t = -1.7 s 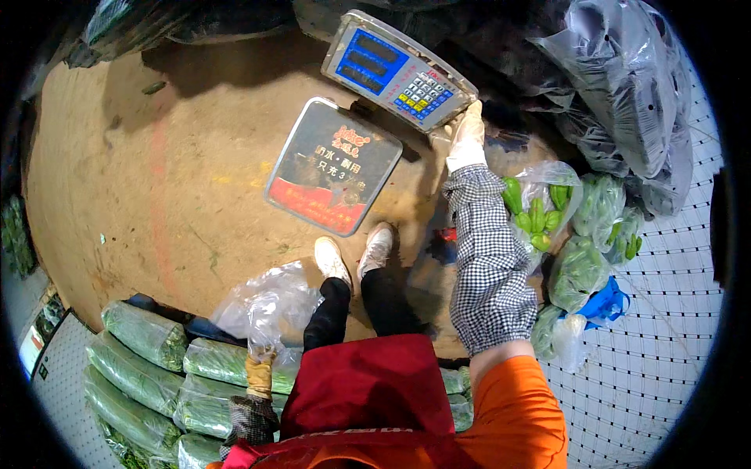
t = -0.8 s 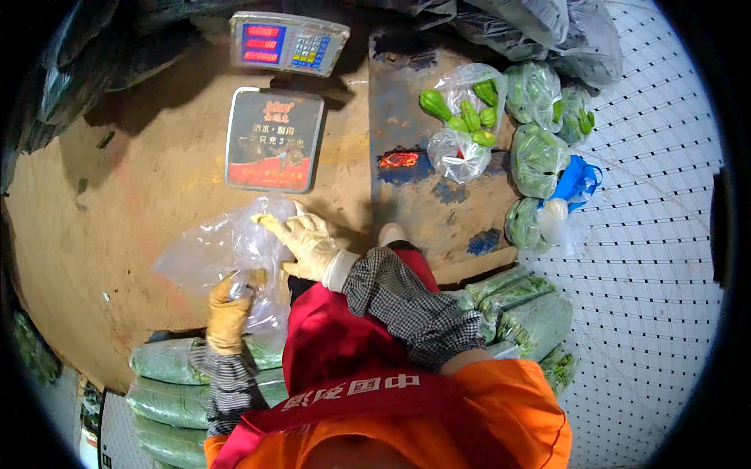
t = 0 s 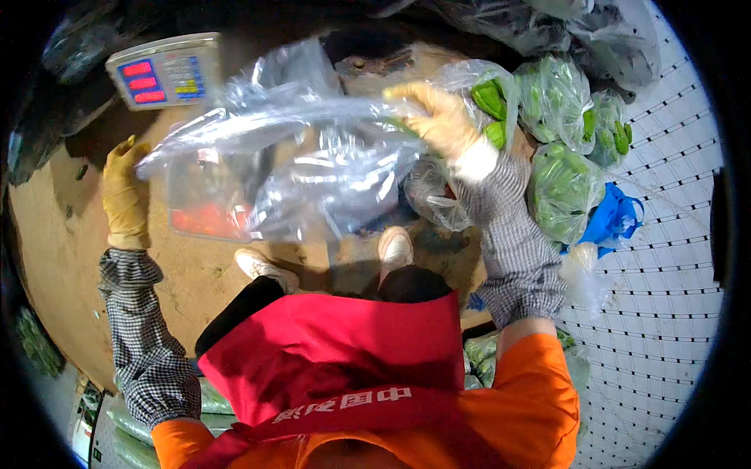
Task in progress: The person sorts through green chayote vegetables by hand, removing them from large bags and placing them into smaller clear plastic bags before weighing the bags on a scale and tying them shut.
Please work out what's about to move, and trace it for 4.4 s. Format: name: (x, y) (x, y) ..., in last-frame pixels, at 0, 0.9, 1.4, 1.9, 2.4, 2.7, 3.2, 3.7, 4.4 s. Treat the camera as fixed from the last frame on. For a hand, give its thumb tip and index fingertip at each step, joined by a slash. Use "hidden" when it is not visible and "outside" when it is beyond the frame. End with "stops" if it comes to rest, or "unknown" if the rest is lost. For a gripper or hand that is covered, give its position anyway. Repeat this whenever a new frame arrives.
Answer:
clear plastic bag: (287, 152) (273, 159) (369, 125) (324, 117) (344, 118) (346, 117) (346, 120) (356, 122) (346, 115)
green chayote: hidden (464, 137) (418, 128) (412, 137) stops
green chayote with brown blemish: hidden (500, 152) (500, 152) (466, 129) (499, 139) (504, 146) (504, 155) (492, 158) (431, 112)
left hand: (140, 165)/(141, 144) (145, 218)/(143, 181) (282, 155)/(291, 144) (244, 199)/(236, 184) (267, 191)/(248, 170) (272, 190)/(244, 166) (274, 193)/(247, 168) (291, 190)/(262, 166) (267, 190)/(258, 168)
right hand: (395, 118)/(388, 91) (492, 130)/(437, 104) (420, 161)/(411, 96) (458, 130)/(471, 118) (524, 146)/(495, 125) (526, 153)/(493, 125) (527, 162)/(494, 126) (517, 160)/(483, 128) (376, 107)/(384, 91)

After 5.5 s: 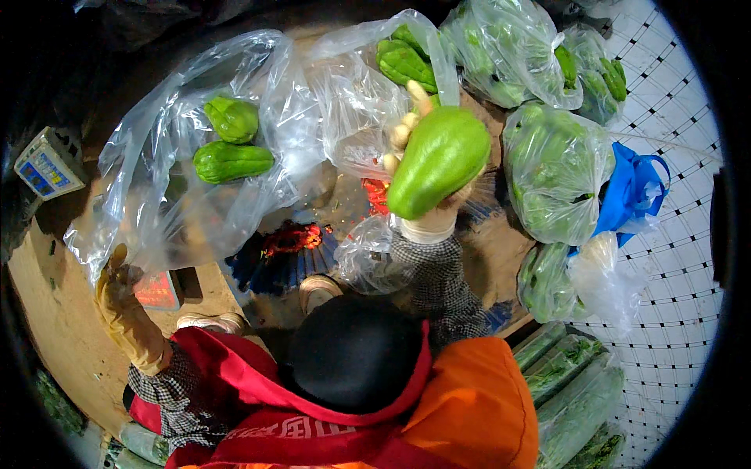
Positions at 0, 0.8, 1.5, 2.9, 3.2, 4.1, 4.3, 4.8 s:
clear plastic bag: (194, 158) (197, 161) (202, 167) (191, 188) (185, 187) (179, 188) (185, 188) (191, 184)
smooth green chayote: (439, 159) (178, 161) stops
green chayote: (428, 116) (428, 116) (450, 121) (233, 215) stops
long ridged green chayote: (406, 64) (406, 64) (406, 64) (418, 113) (388, 117) (359, 129) stops
wrinkled green chayote: (411, 39) (411, 39) (411, 39) (411, 39) (411, 39) (411, 39) (427, 84) (510, 158)
large crumpled clear plastic bag: (375, 94) (375, 94) (375, 94) (375, 94) (375, 94) (386, 98) (384, 107) (406, 100)
left hand: (108, 288)/(112, 256) (105, 285)/(96, 257) (123, 275)/(114, 248) (130, 358)/(119, 286) (124, 347)/(118, 290) (119, 353)/(110, 306) (122, 352)/(112, 305) (117, 329)/(108, 291)
right hand: (483, 163)/(413, 97) (298, 119)/(299, 109) (502, 127)/(452, 104) (411, 147)/(415, 99) (366, 171)/(406, 90) (413, 52)/(434, 34) (436, 65)/(425, 67) (554, 154)/(500, 131)

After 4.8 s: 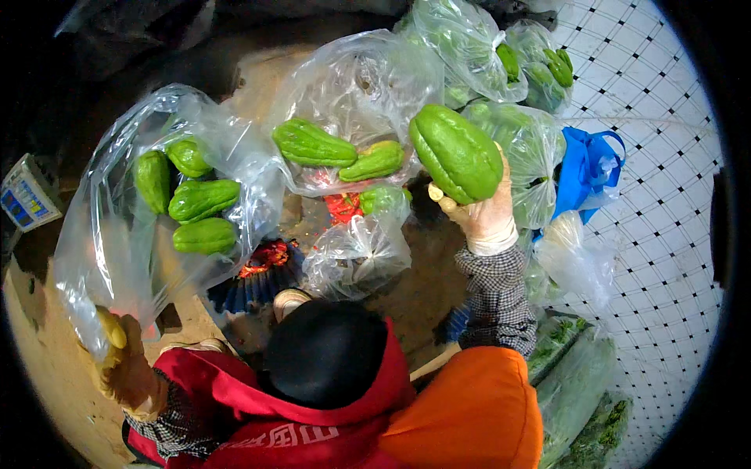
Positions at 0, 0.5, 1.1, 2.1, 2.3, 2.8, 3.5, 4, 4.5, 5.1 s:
clear plastic bag: (164, 205) (140, 226) (163, 218) (158, 213) (156, 212) (154, 225) (140, 252) (146, 255) (172, 228) (172, 228)
wrinkled green chayote: (455, 152) (237, 189) (156, 177) stops
green chayote with red chili flecks: (384, 200) (384, 200) hidden (397, 199) (354, 181) (267, 252) (259, 261) (254, 267) hidden hidden
left hand: (103, 351)/(91, 314) (103, 382)/(78, 321) (103, 381)/(71, 298) (94, 370)/(67, 309) (90, 366)/(66, 304) (107, 396)/(69, 313) (111, 400)/(59, 324) (113, 340)/(70, 290) (234, 309)/(239, 287) (257, 284)/(248, 255)
right hand: (498, 144)/(445, 131) (247, 222)/(247, 140) (366, 196)/(372, 180) (411, 212)/(415, 179) (404, 186)/(409, 166) (285, 271)/(288, 216) (248, 274)/(251, 272) (258, 275)/(253, 257) (255, 271)/(254, 264) (268, 265)/(258, 257)

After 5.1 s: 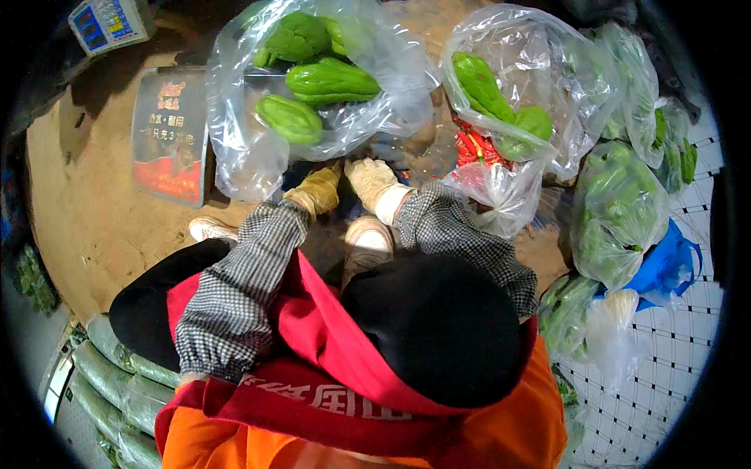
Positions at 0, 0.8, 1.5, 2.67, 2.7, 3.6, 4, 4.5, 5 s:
clear plastic bag: (307, 94) (307, 94) (307, 94) (307, 94) (307, 94) (307, 94) (307, 94) (329, 58) (60, 122)
green chayote: (331, 82) (331, 82) (331, 82) (331, 82) (331, 82) (331, 82) (320, 82) (296, 81) (250, 83)
green chayote with brown blemish: (346, 35) hidden hidden hidden hidden hidden hidden hidden (248, 19)
green chayote: (290, 118) (290, 118) (290, 118) (290, 118) (290, 118) (290, 118) (290, 118) (257, 123) (180, 142)
wrinkled green chayote: (295, 36) (295, 36) (295, 36) (295, 36) (295, 36) (295, 36) (295, 36) (295, 36) (243, 29)
green chayote with red chili flecks: hidden (413, 160) (464, 130) (451, 144) (447, 136) (465, 153) (353, 88) (359, 82) (298, 68)
small knotted plastic bag of red chilies: (498, 182) (482, 188) (540, 191) (526, 173) (535, 152) (516, 160) (493, 167) stops
left hand: (336, 196)/(340, 163) (415, 155)/(432, 126) (449, 106)/(483, 92) (428, 87)/(481, 103) (425, 88)/(480, 103) (465, 202)/(484, 83) (369, 120)/(326, 54) (358, 63)/(383, 4) unknown
right hand: (358, 182)/(351, 170) (486, 237)/(493, 233) (526, 234)/(544, 209) (545, 134)/(544, 128) (523, 144)/(520, 137) (529, 151)/(540, 141) (476, 116)/(501, 76) (529, 52)/(522, 37) unknown

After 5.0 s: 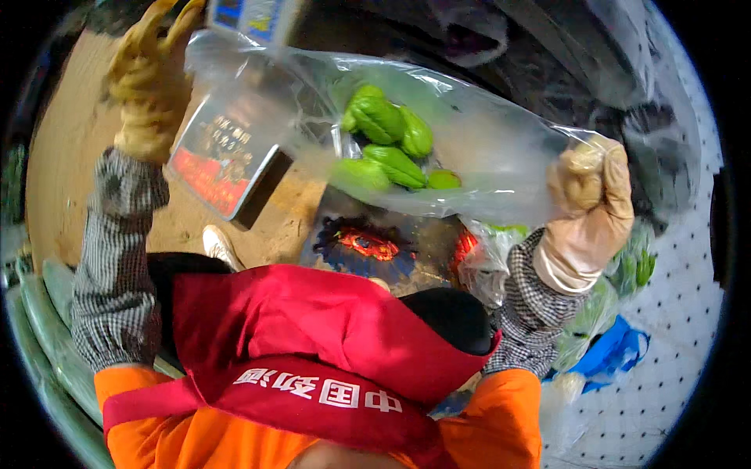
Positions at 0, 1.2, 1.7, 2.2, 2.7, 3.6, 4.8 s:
clear plastic bag: (381, 135) (225, 154) (230, 158) (229, 157) (241, 180) (252, 181) (250, 194)
green chayote: (395, 165) (234, 169) (241, 170) (241, 170) (241, 170) (241, 170) hidden
green chayote with brown blemish: (413, 132) (209, 149) hidden hidden hidden hidden hidden
green chayote: (360, 176) (242, 188) (247, 192) (247, 192) hidden hidden hidden
wrinkled green chayote: (378, 118) (207, 173) hidden hidden hidden hidden (215, 199)
green chayote with red chili flecks: (444, 181) (246, 130) (252, 141) (252, 141) (252, 141) (252, 141) hidden
digital platform scale: (225, 155) (225, 155) (225, 155) (264, 149) (270, 182) stops
left hand: (190, 47)/(210, 12) (139, 204)/(143, 202) (133, 194)/(144, 190) (249, 206)/(244, 198) (303, 248)/(301, 241) (183, 177)/(197, 152) (168, 252)/(176, 218)
right hand: (617, 162)/(600, 159) (269, 52)/(273, 56) (280, 63)/(275, 72) (277, 84)/(278, 93) (268, 112)/(268, 119) (238, 99)/(236, 104) (308, 100)/(308, 94)

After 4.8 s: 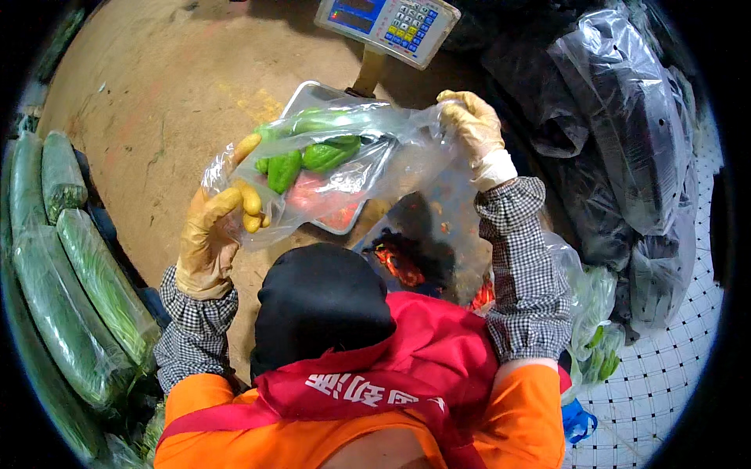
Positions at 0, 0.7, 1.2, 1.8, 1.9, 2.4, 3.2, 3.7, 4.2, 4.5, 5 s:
clear plastic bag: (329, 164) (466, 158) stops
large crumpled clear plastic bag: hidden (560, 270) (550, 271) (582, 287) stops
green chayote: hidden (603, 332) (603, 332) (603, 332) (603, 335) (621, 356) (606, 337) (624, 354) stops
large green chayote with brown spot: hidden (618, 367) (618, 367) (618, 367) (618, 367) (618, 367) (618, 367) (608, 360) (607, 357) (632, 355) (632, 342)
left hand: (237, 188)/(250, 148) (274, 71)/(291, 61) (570, 276)/(594, 268) (570, 253)/(585, 246) (576, 262)/(590, 254) (603, 330)/(597, 321) (569, 270)/(567, 263) (536, 292)/(533, 281) (584, 299)/(578, 291) (619, 331)/(611, 326) (629, 317)/(624, 317)
right hand: (444, 107)/(442, 100) (540, 303)/(549, 293) (535, 279)/(531, 278) (602, 296)/(608, 304) (604, 305)/(613, 316) (608, 361)/(606, 344) (566, 313)/(555, 300) (601, 363)/(616, 367) (612, 366)/(604, 358) (630, 363)/(625, 340) (631, 350)/(615, 343)

